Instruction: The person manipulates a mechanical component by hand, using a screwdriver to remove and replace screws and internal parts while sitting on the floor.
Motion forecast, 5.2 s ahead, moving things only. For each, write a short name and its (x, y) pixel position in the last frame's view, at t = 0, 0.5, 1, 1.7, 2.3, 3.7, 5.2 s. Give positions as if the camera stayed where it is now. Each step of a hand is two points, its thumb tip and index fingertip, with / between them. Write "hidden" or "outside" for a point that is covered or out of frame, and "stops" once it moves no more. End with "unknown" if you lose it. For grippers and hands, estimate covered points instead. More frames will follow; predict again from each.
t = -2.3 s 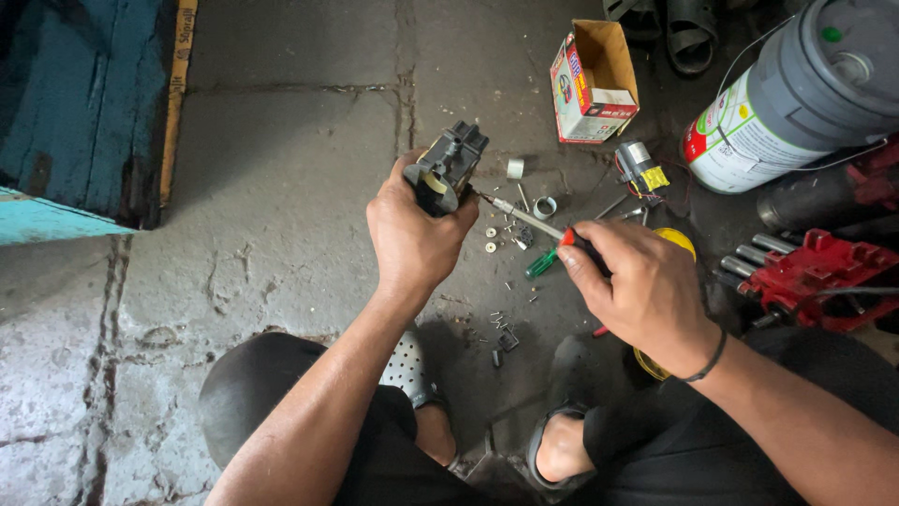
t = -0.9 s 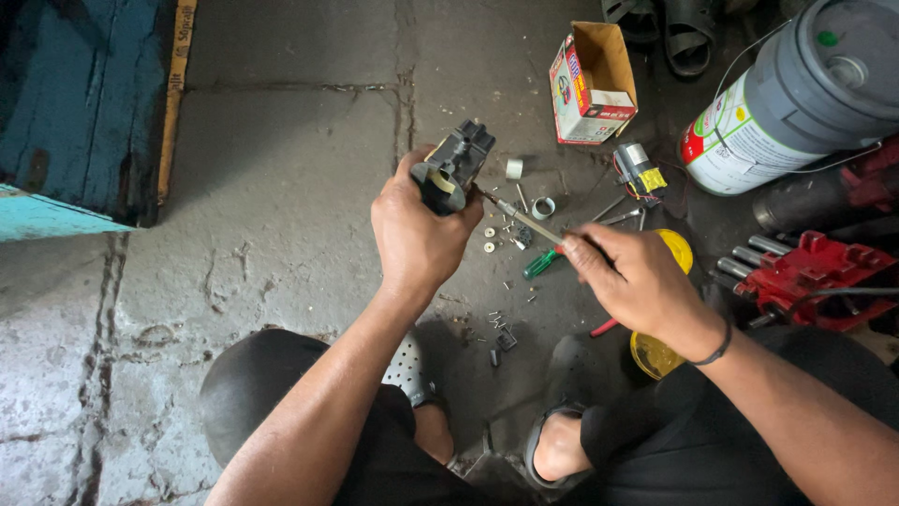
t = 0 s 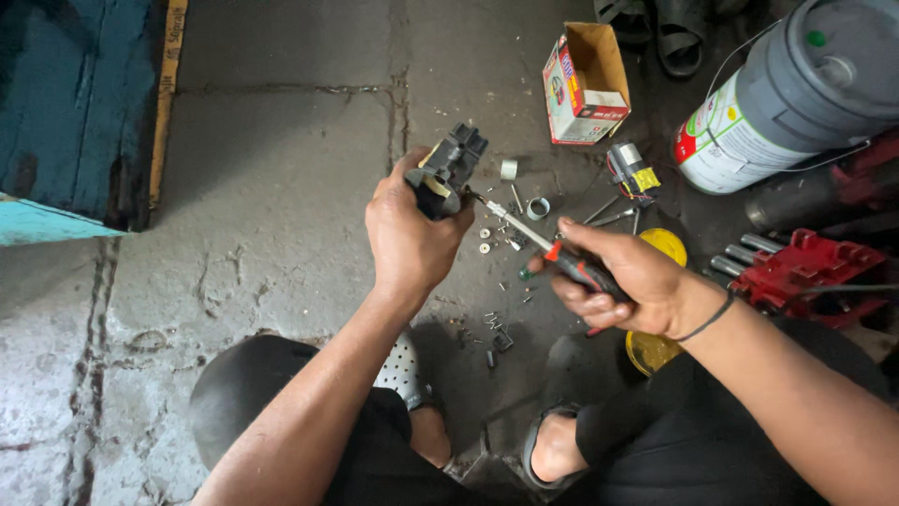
black and grey mechanical component: (445, 171) (446, 166) (447, 164) (437, 161) (415, 168) (429, 157) (443, 164)
red and black handled screwdriver: (549, 249) (557, 231) (558, 231) (557, 229) (556, 229) (555, 226) (553, 240)
left hand: (471, 201)/(432, 150) (470, 195)/(429, 148) (473, 197)/(434, 147) (469, 191)/(433, 168) (454, 187)/(436, 174) (459, 192)/(428, 177) (466, 198)/(435, 158)
right hand: (568, 230)/(553, 267) (567, 235)/(569, 235) (559, 245)/(568, 233) (561, 243)/(560, 231) (564, 249)/(563, 216) (565, 244)/(565, 213) (561, 243)/(557, 246)

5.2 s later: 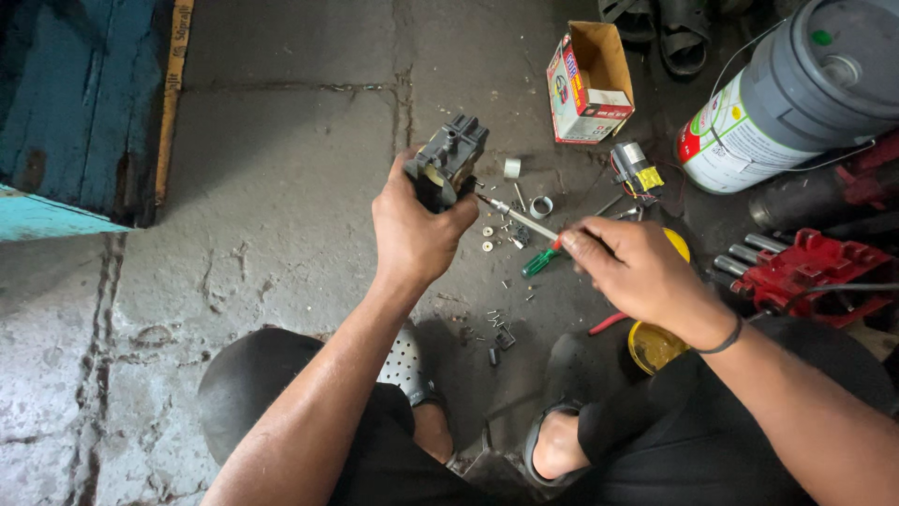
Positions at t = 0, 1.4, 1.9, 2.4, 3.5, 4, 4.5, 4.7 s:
black and grey mechanical component: (447, 163) (453, 164) (453, 160) (458, 164) (460, 164) stops
left hand: (469, 197)/(438, 157) (476, 197)/(445, 153) (477, 196)/(442, 152) (477, 194)/(442, 149) (477, 198)/(443, 144) (486, 202)/(451, 149) stops
right hand: (563, 242)/(558, 245) (555, 258)/(573, 245) (558, 250)/(575, 230) (551, 257)/(569, 233) (544, 262)/(557, 252) (553, 260)/(555, 278) (559, 253)/(558, 268) (555, 268)/(559, 255)

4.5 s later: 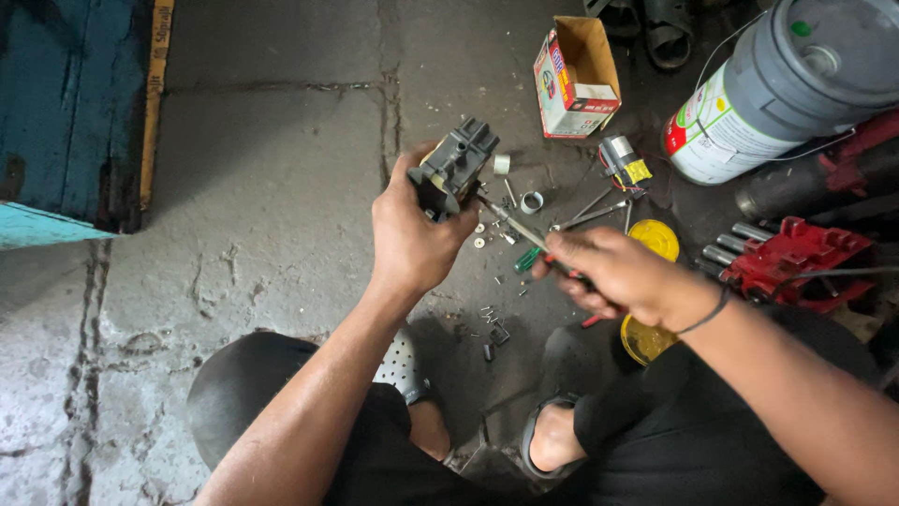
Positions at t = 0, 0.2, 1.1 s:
right hand: (547, 253)/(546, 268) (543, 268)/(547, 255) (536, 246)/(554, 232)

